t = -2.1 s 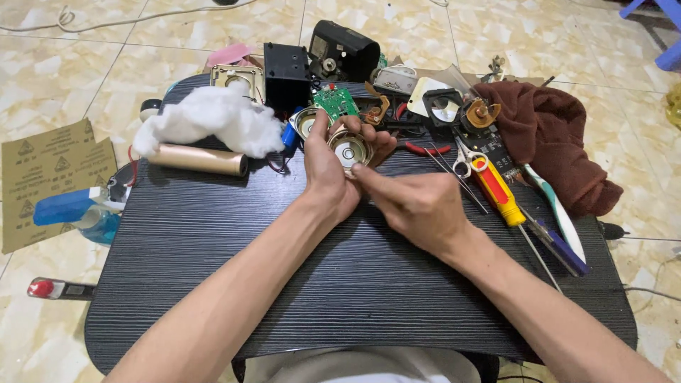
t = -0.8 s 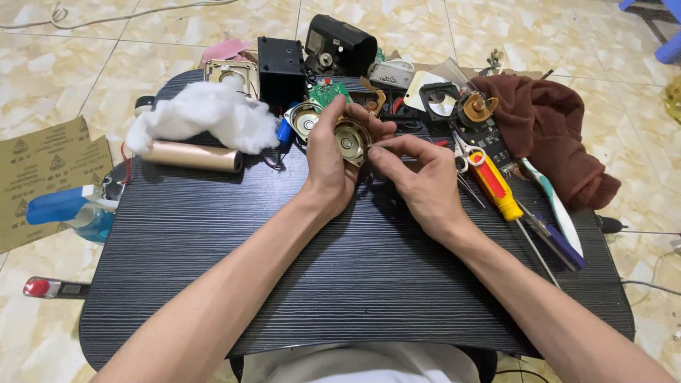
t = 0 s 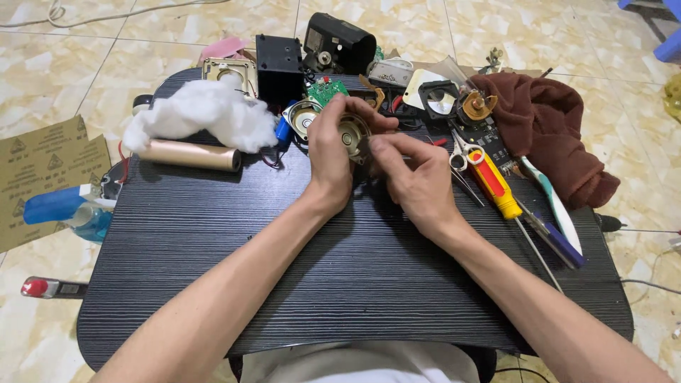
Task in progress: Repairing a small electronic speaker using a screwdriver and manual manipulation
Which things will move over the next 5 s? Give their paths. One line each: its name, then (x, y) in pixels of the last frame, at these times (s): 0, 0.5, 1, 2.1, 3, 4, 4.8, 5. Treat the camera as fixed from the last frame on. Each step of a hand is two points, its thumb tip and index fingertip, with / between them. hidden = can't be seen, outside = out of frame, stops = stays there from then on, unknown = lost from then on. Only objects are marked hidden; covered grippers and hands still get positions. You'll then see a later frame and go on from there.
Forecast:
left hand: (341, 95)/(380, 116) (331, 101)/(362, 108) (340, 99)/(369, 109) (341, 101)/(374, 109) (337, 99)/(367, 113) (341, 103)/(364, 118) (351, 102)/(375, 121) (362, 105)/(380, 122)
right hand: (377, 145)/(367, 143) (367, 159)/(361, 145) (360, 168)/(356, 151) (361, 155)/(361, 144) (362, 155)/(360, 141) (353, 171)/(345, 156) (358, 163)/(350, 148) (363, 160)/(356, 147)

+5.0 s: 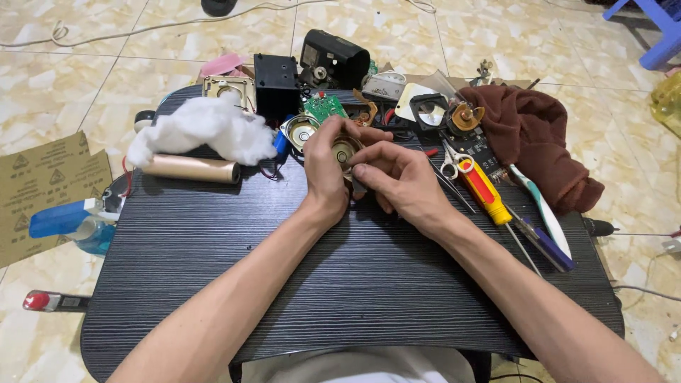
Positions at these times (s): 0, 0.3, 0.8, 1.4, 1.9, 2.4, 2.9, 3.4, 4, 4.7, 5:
left hand: (354, 119)/(372, 135) (343, 120)/(367, 134) (338, 121)/(363, 132) (332, 120)/(352, 130) (332, 116)/(352, 130) stops
right hand: (357, 171)/(350, 159) (354, 179)/(351, 166) (359, 171)/(357, 160) (347, 183)/(346, 168) (359, 168)/(355, 153) stops

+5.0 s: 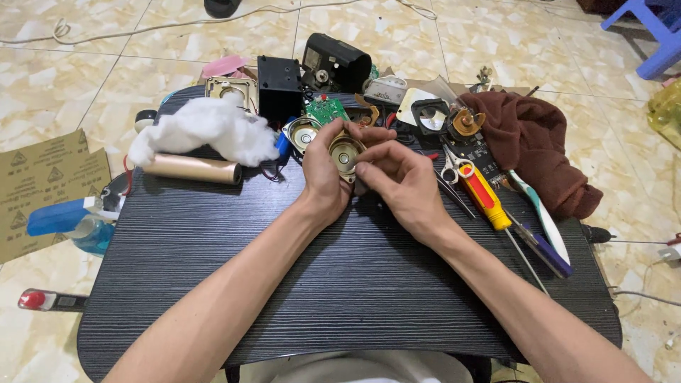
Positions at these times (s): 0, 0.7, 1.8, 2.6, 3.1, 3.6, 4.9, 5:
left hand: (339, 121)/(359, 134) (339, 121)/(360, 133) (353, 127)/(359, 147) (343, 124)/(352, 142) stops
right hand: (356, 172)/(354, 159) (354, 181)/(350, 160) (358, 174)/(356, 160) (357, 177)/(350, 161) (348, 183)/(344, 162) (351, 178)/(349, 155) stops

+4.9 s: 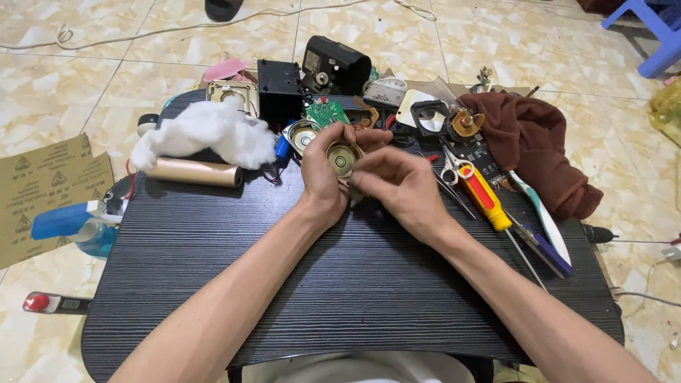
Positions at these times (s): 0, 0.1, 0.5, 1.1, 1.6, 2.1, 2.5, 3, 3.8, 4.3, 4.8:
small round metal speaker driver: (342, 160) (341, 161) (341, 160) (342, 160) (342, 161) (343, 160) (342, 160) (354, 153) stops
small gray sandpaper scrap: (355, 193) (358, 190) (360, 187) (362, 186) (358, 191) (353, 197) (353, 198) (375, 165) hidden hidden hidden
left hand: (340, 125)/(351, 139) (339, 126)/(351, 138) (339, 125)/(352, 138) (338, 126)/(351, 139) (339, 123)/(352, 140) (338, 125)/(353, 138) (336, 125)/(353, 138) (343, 121)/(367, 117) (331, 114)/(366, 126) (332, 116)/(367, 130) (334, 117)/(372, 132)
right hand: (350, 180)/(349, 164) (352, 176)/(350, 160) (355, 171)/(354, 158) (356, 169)/(355, 158) (353, 178)/(351, 163) (349, 185)/(348, 170) (347, 187)/(346, 172) (375, 160)/(374, 147) (365, 170)/(371, 153) (366, 170)/(371, 154) (368, 169)/(375, 161)

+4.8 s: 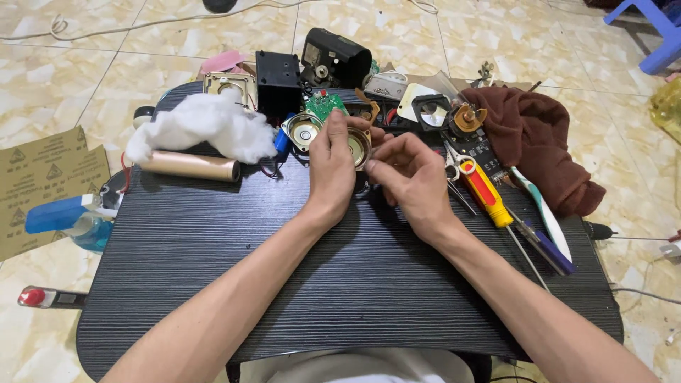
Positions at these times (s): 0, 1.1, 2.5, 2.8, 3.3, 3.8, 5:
small gray sandpaper scrap: hidden hidden (365, 173) (383, 155) (375, 165) (367, 169) (380, 160)
right hand: (369, 163)/(375, 155) (367, 168)/(373, 158) (361, 173)/(366, 161) (387, 150)/(389, 137) (372, 163)/(383, 155) (362, 172)/(373, 163) (377, 159)/(389, 148)

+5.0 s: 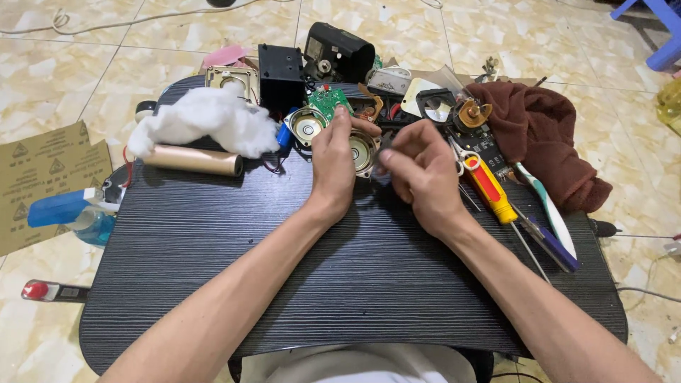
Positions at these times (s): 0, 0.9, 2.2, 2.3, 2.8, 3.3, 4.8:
small round metal speaker driver: (359, 152) (357, 151) (365, 144) (364, 140) (355, 138) stops
left hand: (338, 107)/(377, 128) (337, 108)/(376, 128) (338, 102)/(377, 120) (340, 104)/(374, 117) (356, 128)/(361, 112) (363, 128)/(358, 114) (363, 130)/(370, 119)
right hand: (380, 154)/(392, 143) (371, 161)/(382, 151) (393, 143)/(404, 136) (393, 142)/(403, 135) (379, 152)/(383, 129) (383, 152)/(375, 149) (371, 164)/(371, 155)

